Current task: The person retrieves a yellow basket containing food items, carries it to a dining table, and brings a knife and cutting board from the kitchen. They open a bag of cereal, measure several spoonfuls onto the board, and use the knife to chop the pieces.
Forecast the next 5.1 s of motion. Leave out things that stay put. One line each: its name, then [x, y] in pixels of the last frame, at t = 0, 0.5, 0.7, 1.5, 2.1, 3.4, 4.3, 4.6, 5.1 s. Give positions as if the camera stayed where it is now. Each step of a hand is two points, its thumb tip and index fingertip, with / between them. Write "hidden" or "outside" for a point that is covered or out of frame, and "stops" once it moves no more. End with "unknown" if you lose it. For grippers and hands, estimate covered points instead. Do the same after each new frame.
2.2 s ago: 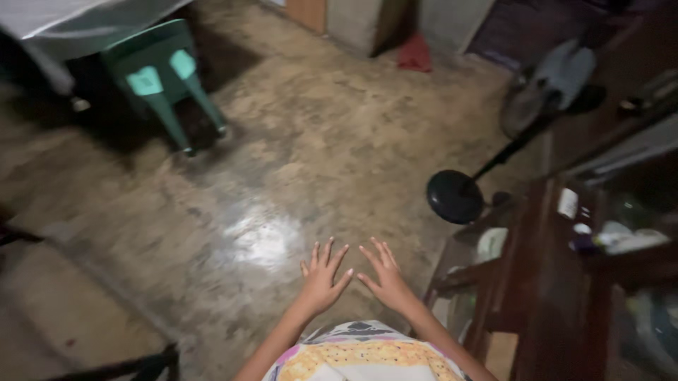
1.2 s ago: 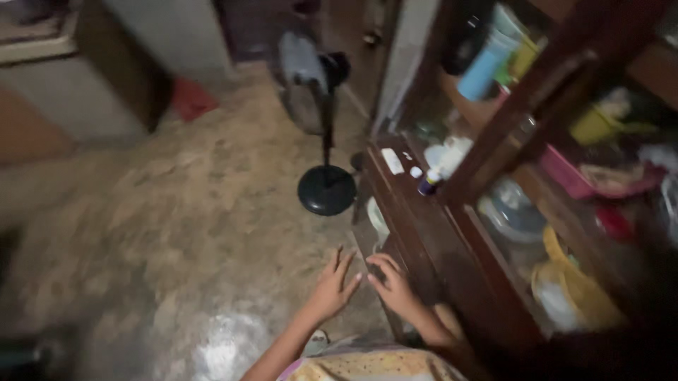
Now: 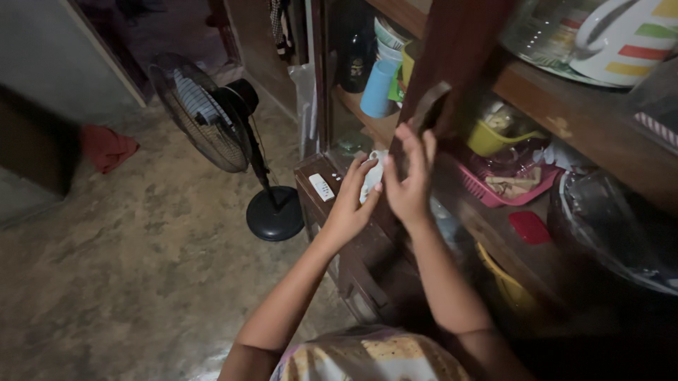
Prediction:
wooden cabinet door with glass pane: [429, 106] [416, 124] [444, 147] [589, 243] outside outside stops
yellow basket of food packets: [500, 131] [500, 131] [500, 131] [500, 131] [500, 131] [500, 131] [500, 131] [453, 166] [470, 177]
left hand: [380, 188]/[374, 161] [389, 200]/[380, 168] [404, 223]/[397, 191] [441, 298]/[445, 277] [474, 332]/[473, 305] [422, 243]/[421, 232] [412, 189]/[416, 174] [421, 170]/[422, 157] [434, 144]/[438, 141]
right hand: [388, 157]/[401, 130] [363, 220]/[381, 185] [379, 239]/[400, 208] [440, 309]/[438, 302] [480, 345]/[476, 339] [464, 236]/[455, 229] [481, 146]/[472, 159] [484, 154]/[477, 165] [462, 204]/[437, 206]

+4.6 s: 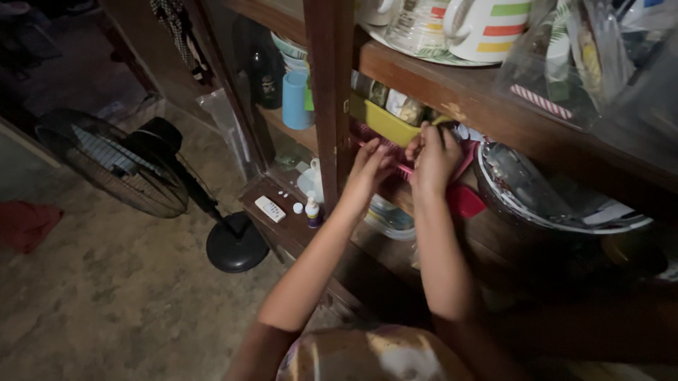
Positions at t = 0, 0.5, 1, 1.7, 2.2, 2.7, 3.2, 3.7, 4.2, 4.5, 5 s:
yellow basket of food packets: [394, 116] [407, 119] [405, 127] [418, 131] [414, 126] [423, 135] [424, 136] [412, 123] [416, 147] [421, 164] [406, 205]
left hand: [380, 150]/[379, 140] [384, 122]/[387, 122] [371, 151]/[374, 142] [365, 122]/[378, 124] [374, 126]/[347, 124] [392, 101]/[362, 68] [384, 111]/[400, 86] [366, 132]/[356, 108] [365, 139]/[388, 144] [370, 158]/[393, 158] [361, 199]/[381, 201]
right hand: [428, 123]/[424, 133] [420, 168]/[400, 177] [450, 167]/[421, 154] [427, 192]/[424, 177] [424, 189]/[421, 175] [424, 203]/[425, 186] [425, 202]/[424, 189] [428, 203]/[425, 188] [419, 231]/[411, 210] [440, 251]/[428, 228] [433, 287]/[429, 282]

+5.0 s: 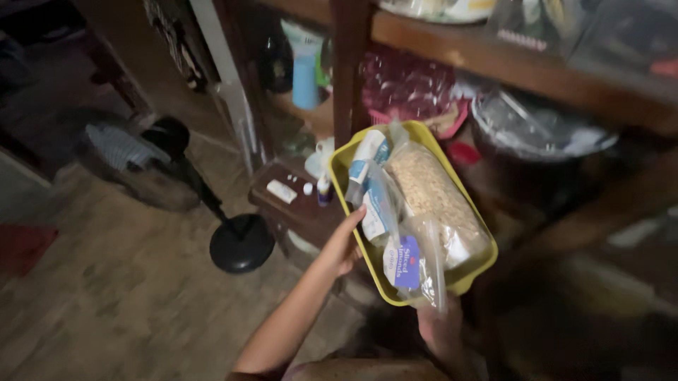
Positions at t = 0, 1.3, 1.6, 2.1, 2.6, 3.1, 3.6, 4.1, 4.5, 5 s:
wooden cabinet door with glass pane: [593, 217] [487, 129] [468, 120] [419, 105] [376, 105] [390, 104] [394, 98] [390, 94] [390, 94] hidden
yellow basket of food packets: [411, 214] [316, 226] [315, 227] [311, 229] [307, 232] [314, 224] [316, 217] [307, 217] [285, 237] [206, 373]
left hand: [361, 208]/[379, 209] [286, 252]/[298, 237] [286, 256]/[296, 241] [280, 259]/[290, 243] [279, 263]/[288, 245] [285, 249]/[299, 237] [288, 243]/[298, 230] [282, 244]/[290, 231] [261, 273]/[269, 256] outside
right hand: [433, 291]/[429, 286] [422, 239]/[414, 252] [435, 220]/[429, 245] [405, 198]/[391, 214] [389, 184]/[374, 192] [387, 179]/[368, 174] [387, 171]/[376, 165] [373, 194]/[363, 199] [354, 224]/[345, 228] [261, 288]/[260, 299]

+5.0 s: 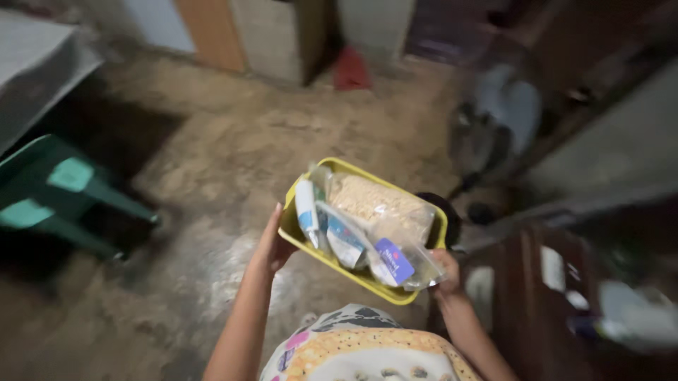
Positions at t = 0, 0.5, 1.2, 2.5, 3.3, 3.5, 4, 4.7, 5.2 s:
yellow basket of food packets: [363, 230] [260, 187] [204, 152] outside outside outside outside outside outside
left hand: [274, 206]/[302, 206] [171, 206]/[183, 196] [122, 169]/[119, 164] outside outside outside outside outside outside
right hand: [435, 252]/[425, 254] [313, 166]/[298, 170] [239, 103]/[229, 110] outside outside outside outside outside outside

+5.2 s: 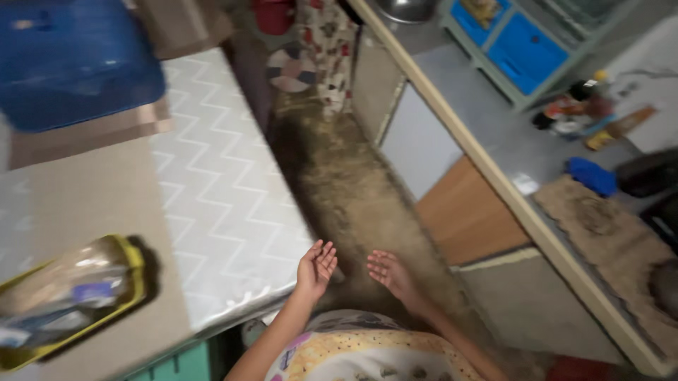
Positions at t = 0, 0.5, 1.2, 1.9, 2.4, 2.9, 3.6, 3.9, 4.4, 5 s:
left hand: [318, 251]/[320, 243] [340, 221]/[340, 215] [325, 122]/[325, 119] [323, 27]/[322, 25] outside outside outside outside outside outside
right hand: [379, 257]/[375, 253] [402, 229]/[396, 225] [364, 113]/[359, 113] [336, 21]/[331, 25] outside outside outside outside outside outside

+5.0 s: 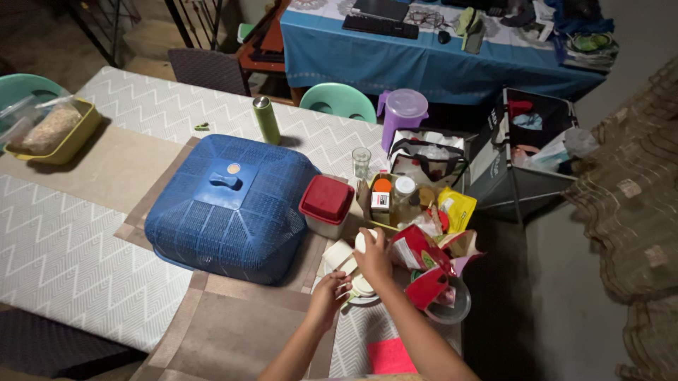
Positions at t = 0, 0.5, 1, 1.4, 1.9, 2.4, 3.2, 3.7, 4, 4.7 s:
tall white plastic cup: [367, 243] [358, 274] [296, 289] [293, 287] [271, 281] stops
container with red lid: [326, 205] [326, 205] [326, 205] [326, 205] [350, 208] [339, 212] [338, 205] [361, 268] [370, 309] [362, 309]
left hand: [338, 281]/[343, 275] [338, 264]/[361, 271] [313, 304]/[297, 281] [319, 305]/[298, 277] [284, 303]/[279, 283] [312, 223]/[307, 221] [299, 205]/[306, 195] [319, 265]/[329, 255] [339, 308]/[345, 305] [334, 315]/[336, 294]
right hand: [354, 252]/[361, 229] [358, 313]/[359, 305] [341, 240]/[346, 234] [343, 217]/[340, 220] [349, 222]/[349, 224] [355, 229]/[357, 226] [351, 226]/[356, 210] [379, 296]/[388, 275] [390, 337]/[394, 317] [359, 347]/[373, 294]

